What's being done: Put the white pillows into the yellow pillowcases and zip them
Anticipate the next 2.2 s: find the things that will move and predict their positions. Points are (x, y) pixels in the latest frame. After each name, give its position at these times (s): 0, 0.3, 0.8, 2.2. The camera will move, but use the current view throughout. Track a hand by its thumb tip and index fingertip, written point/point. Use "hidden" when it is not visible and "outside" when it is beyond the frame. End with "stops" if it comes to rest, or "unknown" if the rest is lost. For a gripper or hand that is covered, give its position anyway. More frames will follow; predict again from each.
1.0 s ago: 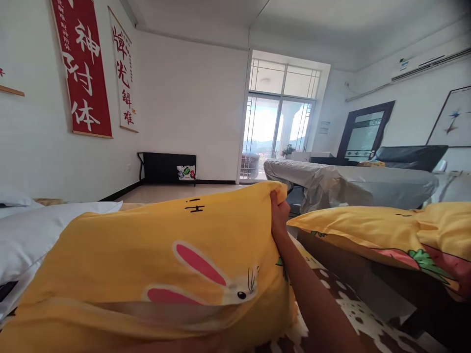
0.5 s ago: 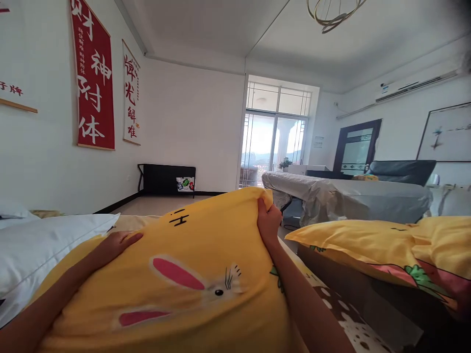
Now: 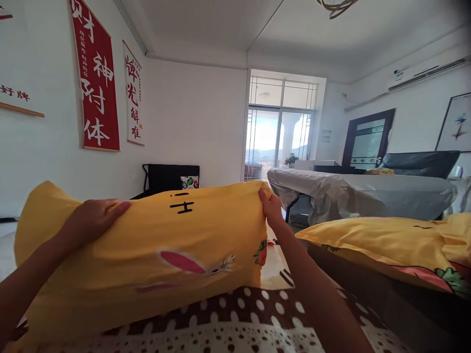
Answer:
pillow in yellow rabbit-print pillowcase: (147, 250) (149, 258) (129, 255) (152, 253)
left hand: (132, 204)/(122, 217) (145, 211)/(130, 223) (217, 205)/(204, 220) (241, 204)/(238, 213)
right hand: (257, 188)/(255, 196) (257, 214)/(248, 218) (255, 210)/(251, 219) (265, 202)/(262, 203)

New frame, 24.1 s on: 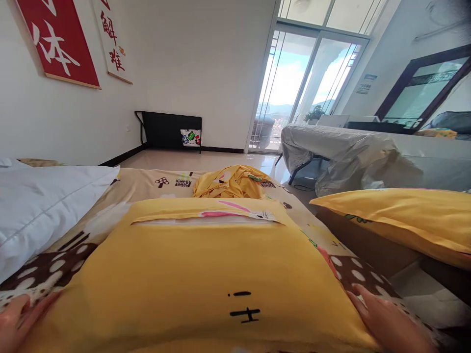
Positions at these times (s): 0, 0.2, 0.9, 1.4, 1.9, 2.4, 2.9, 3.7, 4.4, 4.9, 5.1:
pillow in yellow rabbit-print pillowcase: hidden (216, 275) (205, 255) (210, 250) (214, 248) (214, 248) (214, 250) (217, 252) (216, 254) (219, 249) (218, 244)

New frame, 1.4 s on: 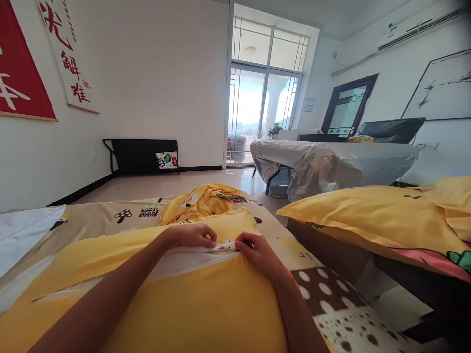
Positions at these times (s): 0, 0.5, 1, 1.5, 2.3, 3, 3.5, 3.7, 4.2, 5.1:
pillow in yellow rabbit-print pillowcase: (162, 299) (168, 295) (170, 294) (168, 297) (171, 299) (172, 302) (175, 295) (175, 288) (169, 294) (164, 299)
left hand: (214, 246)/(209, 250) (236, 245)/(238, 245) (238, 247)/(236, 246) (236, 249)/(237, 248) (219, 252)/(220, 250) (211, 248)/(214, 249) (190, 253)/(195, 251) (182, 257)/(187, 254) (181, 259)/(183, 256) (129, 266)/(135, 267)
right hand: (235, 242)/(237, 249) (234, 238)/(239, 248) (235, 238)/(239, 246) (236, 237)/(240, 247) (235, 237)/(237, 247) (226, 248)/(222, 250) (224, 248)/(227, 251) (225, 246)/(225, 251) (188, 242)/(187, 246) (168, 247)/(172, 250)

